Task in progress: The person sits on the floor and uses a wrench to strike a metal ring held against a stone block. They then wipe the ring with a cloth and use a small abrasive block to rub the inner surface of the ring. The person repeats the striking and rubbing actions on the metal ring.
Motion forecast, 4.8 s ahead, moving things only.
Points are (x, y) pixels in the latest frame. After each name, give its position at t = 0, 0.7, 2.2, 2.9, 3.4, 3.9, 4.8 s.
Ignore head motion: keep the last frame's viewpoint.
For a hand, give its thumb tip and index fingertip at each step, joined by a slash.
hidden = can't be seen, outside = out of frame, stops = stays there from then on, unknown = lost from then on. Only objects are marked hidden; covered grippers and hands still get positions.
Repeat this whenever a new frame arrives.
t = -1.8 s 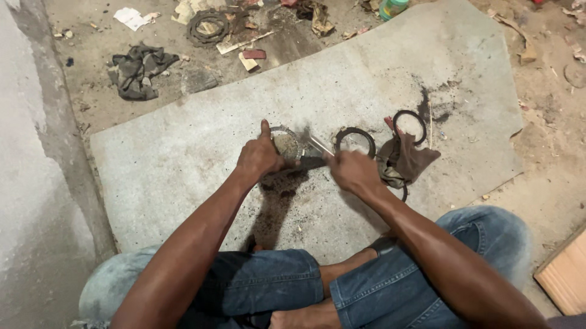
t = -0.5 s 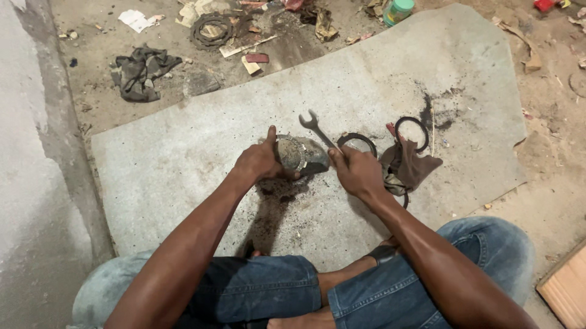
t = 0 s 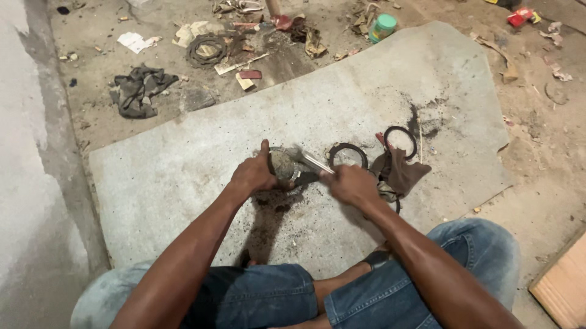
gray notched metal ring: (282, 167) (262, 169) (292, 183) (284, 177) (289, 183) (280, 175) (284, 176)
silver open-ended wrench: (320, 165) (325, 197) stops
brown cloth rag: (400, 174) (413, 172) (307, 172) (299, 175) (306, 150) (355, 174) (370, 171)
left hand: (290, 188)/(260, 141) (240, 148)/(247, 154) (274, 146)/(306, 153) (258, 145)/(287, 139) (262, 152)/(299, 153) (244, 145)/(289, 136) (252, 145)/(297, 141)
right hand: (321, 174)/(334, 189) (354, 156)/(370, 149) (325, 194)/(310, 194) (315, 194)/(305, 171) (321, 171)/(305, 145) (371, 183)/(354, 162) (354, 167)/(362, 161)

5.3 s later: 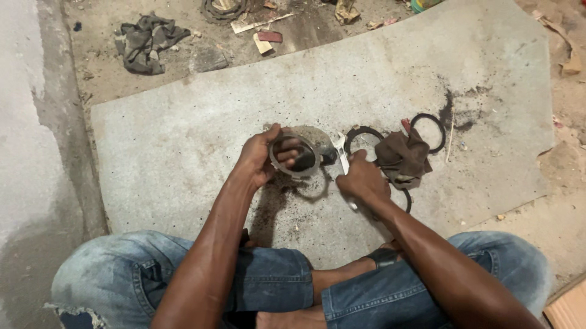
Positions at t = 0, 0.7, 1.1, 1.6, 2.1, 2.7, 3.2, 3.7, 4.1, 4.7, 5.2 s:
silver open-ended wrench: (345, 167) (324, 143) (323, 135) (325, 131) (318, 150) (317, 152) (318, 154) (328, 127) (319, 152) (322, 151) (351, 123)
left hand: (277, 124)/(292, 129) (283, 133)/(277, 135) (286, 135)/(276, 143) (284, 136)/(275, 142) (286, 132)/(272, 142) (285, 138)/(276, 145) stops
right hand: (345, 179)/(358, 160) (334, 156)/(330, 145) (333, 154)/(328, 153) (336, 148)/(333, 162) (327, 154)/(331, 171) (325, 154)/(330, 175) (329, 148)/(332, 169) (333, 142)/(335, 166) (327, 151)/(334, 173) (327, 152)/(335, 175) (344, 134)/(347, 153)

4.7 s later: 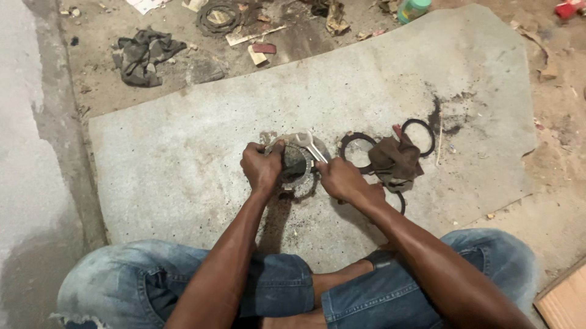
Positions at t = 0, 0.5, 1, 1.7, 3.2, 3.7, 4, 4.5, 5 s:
gray notched metal ring: (288, 164) (286, 166) (271, 147) (290, 155) (301, 157) (310, 179) (310, 174) (310, 176) (309, 169)
silver open-ended wrench: (320, 157) (342, 131) (340, 148) stops
small red abrasive piece: (397, 131) (397, 131) (398, 126) (398, 120) (294, 185) (299, 171) (297, 177) (300, 181) (294, 172)
left hand: (281, 144)/(269, 151) (279, 144)/(271, 152) (251, 123)/(268, 129) (246, 128)/(280, 141) (275, 132)/(307, 128) (295, 150)/(323, 153) (289, 146)/(315, 146) (291, 140)/(324, 145) (295, 128)/(322, 140)
right hand: (322, 158)/(330, 180) (338, 140)/(342, 159) (393, 123)/(400, 123) (392, 107)/(399, 106) (291, 176)/(292, 173) (297, 165)/(296, 164) (292, 167)/(292, 166) (293, 167)/(294, 166) (299, 179)/(295, 168)

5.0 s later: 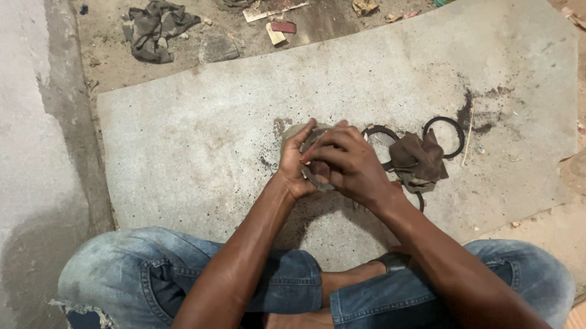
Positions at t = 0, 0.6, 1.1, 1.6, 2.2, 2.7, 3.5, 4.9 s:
gray notched metal ring: (323, 161) (329, 176) stops
left hand: (312, 116)/(339, 131) (319, 139)/(338, 144) (320, 142)/(335, 147) (317, 145)/(334, 144) (312, 146)/(328, 148) (311, 146)/(328, 151) (314, 142)/(334, 153) (316, 142)/(332, 151)
right hand: (313, 170)/(310, 159) (316, 171)/(312, 163) (321, 172)/(312, 165) (312, 177)/(308, 171) (318, 174)/(308, 166) (318, 171)/(310, 166) (325, 157)/(315, 151) (309, 167)/(302, 164)

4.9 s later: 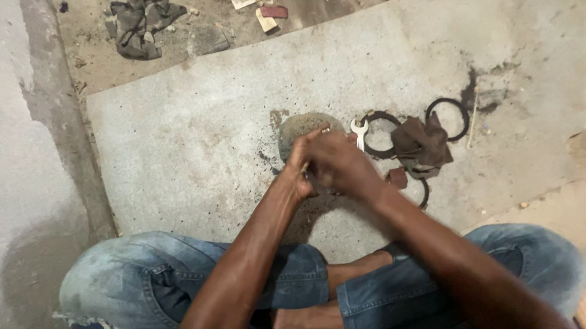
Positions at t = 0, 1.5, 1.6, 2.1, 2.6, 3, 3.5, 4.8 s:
gray notched metal ring: (326, 167) (325, 172) (325, 171) (328, 156) (323, 150) (323, 149) stops
small red abrasive piece: hidden hidden hidden (335, 122) (313, 161) (306, 175) (306, 178) (335, 163)
left hand: (315, 131)/(332, 139) (311, 137)/(325, 147) (314, 133)/(331, 144) (311, 109)/(347, 122) (301, 119)/(335, 125) (303, 106)/(350, 117) (297, 111)/(346, 122) (296, 101)/(347, 117)
right hand: (309, 158)/(302, 155) (314, 163)/(304, 155) (308, 175)/(300, 165) (341, 127)/(339, 120) (312, 144)/(311, 146) (300, 149)/(303, 147) (298, 156)/(301, 154) (329, 141)/(328, 142)

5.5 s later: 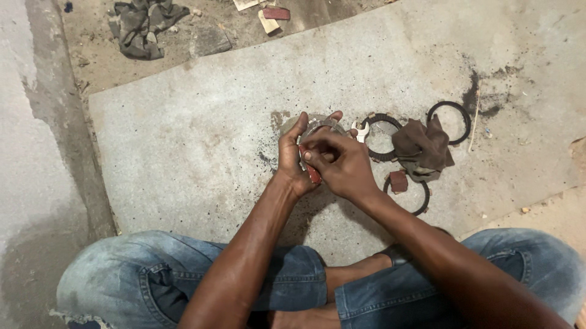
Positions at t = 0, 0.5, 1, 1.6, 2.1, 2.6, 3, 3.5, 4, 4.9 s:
gray notched metal ring: (323, 148) (327, 151) (327, 149) (328, 158) (328, 158) (328, 155) (327, 153) (327, 155) (324, 151) (307, 135)
small red abrasive piece: (311, 170) (317, 176) (319, 181) (324, 171) (323, 172) (323, 180) (321, 187) (323, 186) (319, 185) hidden
left hand: (301, 112)/(342, 117) (304, 121)/(338, 129) (309, 114)/(340, 129) (291, 125)/(310, 123) (283, 117)/(331, 132) (283, 122)/(313, 128) (281, 110)/(353, 123) (274, 121)/(296, 130) (273, 107)/(345, 112) (284, 118)/(314, 94)
right hand: (308, 157)/(304, 146) (314, 157)/(315, 155) (314, 161)/(316, 162) (316, 155)/(320, 160) (316, 158)/(318, 161) (318, 164)/(321, 165) (311, 168)/(321, 172) (317, 170)/(321, 172) (316, 169)/(317, 171) (336, 144)/(327, 137)

